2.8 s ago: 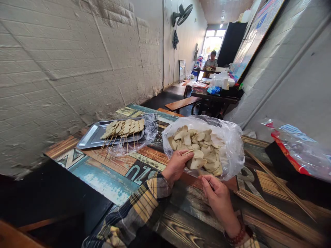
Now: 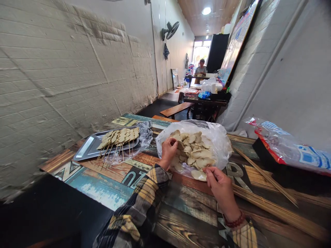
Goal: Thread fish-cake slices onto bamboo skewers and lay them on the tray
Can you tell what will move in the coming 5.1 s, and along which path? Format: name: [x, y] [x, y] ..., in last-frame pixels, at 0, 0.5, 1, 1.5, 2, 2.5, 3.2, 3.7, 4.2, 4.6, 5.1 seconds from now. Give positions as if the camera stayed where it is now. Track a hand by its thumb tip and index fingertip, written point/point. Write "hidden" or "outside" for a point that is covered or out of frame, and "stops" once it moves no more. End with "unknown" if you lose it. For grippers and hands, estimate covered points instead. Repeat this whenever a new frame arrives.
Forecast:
bamboo skewer with fish-cake slices: [204, 162] [204, 161] [202, 163] [203, 162] [192, 170] stops
beige fish-cake slice: [179, 145] [181, 153] [182, 155] [183, 156] [179, 150] [182, 150] [181, 149] [183, 151] stops
left hand: [177, 142]/[178, 143] [179, 152]/[178, 149] [179, 156]/[181, 155] [181, 157]/[183, 157] [181, 150]/[178, 148] [180, 148]/[179, 148] [182, 150]/[179, 149] [184, 151]/[181, 150] [183, 151]/[180, 150] [182, 151]/[180, 151] [183, 153]/[182, 153]
right hand: [206, 169]/[203, 173] [206, 169]/[203, 173] [205, 170]/[202, 174] [206, 169]/[203, 173] [196, 176]/[194, 181] stops

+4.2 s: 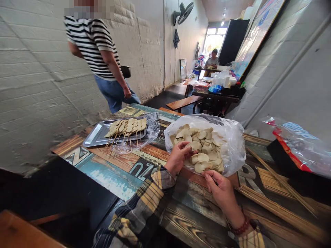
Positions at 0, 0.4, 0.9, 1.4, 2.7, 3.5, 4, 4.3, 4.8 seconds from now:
beige fish-cake slice: [195, 146] [194, 147] [195, 147] [195, 147] [197, 148] [196, 148] [196, 148] [203, 154] [200, 153]
left hand: [193, 146]/[189, 144] [192, 146]/[189, 146] [194, 148]/[192, 148] [194, 147]/[192, 147] [195, 145]/[197, 146] [196, 148]/[195, 150] [195, 144]/[198, 146] [200, 150]/[201, 153] [198, 148]/[198, 151]

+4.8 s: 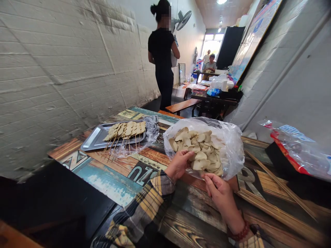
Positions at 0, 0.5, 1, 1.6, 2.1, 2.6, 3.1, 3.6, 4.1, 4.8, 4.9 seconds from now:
left hand: [197, 151]/[197, 154] [202, 157]/[202, 155] [200, 155]/[199, 154] [202, 157]/[201, 156] [198, 153]/[199, 155] [200, 154]/[199, 157] [194, 150]/[195, 153] [196, 150]/[196, 153] [197, 152]/[193, 157] [198, 152]/[196, 156] [195, 149]/[197, 153]

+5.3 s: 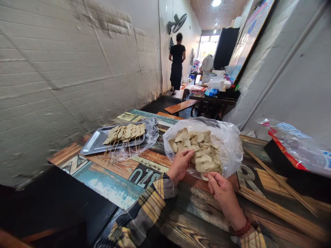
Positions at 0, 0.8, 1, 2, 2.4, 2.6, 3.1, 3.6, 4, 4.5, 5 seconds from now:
bamboo skewer with fish-cake slices: [204, 166] [214, 161] [215, 161] [199, 169] stops
beige fish-cake slice: hidden [187, 146] [189, 147] [186, 146] [187, 146] [188, 146] [191, 149] [189, 147] [188, 147] [187, 148] [193, 149]
left hand: [196, 151]/[197, 153] [188, 153]/[190, 149] [189, 155]/[191, 155] [186, 147]/[180, 146] [187, 148]/[181, 146] [188, 147]/[183, 147] [192, 150]/[186, 149] [189, 149]/[185, 148] [186, 149]/[185, 148] [188, 150]/[187, 150] [189, 150]/[185, 149]
right hand: [207, 174]/[204, 178] [218, 170]/[213, 171] [217, 170]/[212, 173] [204, 179]/[201, 183] stops

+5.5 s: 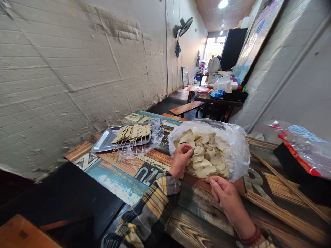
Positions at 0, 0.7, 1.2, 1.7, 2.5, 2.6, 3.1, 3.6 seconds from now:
beige fish-cake slice: [198, 150] [197, 150] [198, 150] [198, 152] [199, 154] [199, 154] [201, 160] [206, 159]
left hand: [195, 150]/[192, 149] [191, 145]/[194, 148] [196, 151]/[193, 151] [196, 151]/[192, 154] [197, 150]/[198, 151] [197, 150]/[198, 151] [199, 152]/[198, 148] [199, 150]/[201, 151]

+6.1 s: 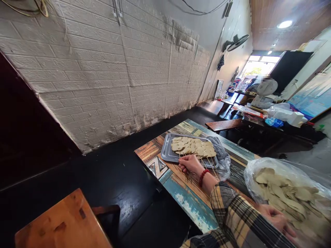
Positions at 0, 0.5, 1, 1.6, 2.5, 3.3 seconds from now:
bamboo skewer with fish-cake slices: hidden [182, 148] [186, 142] stops
bare bamboo skewer: hidden hidden hidden outside outside [329, 239]

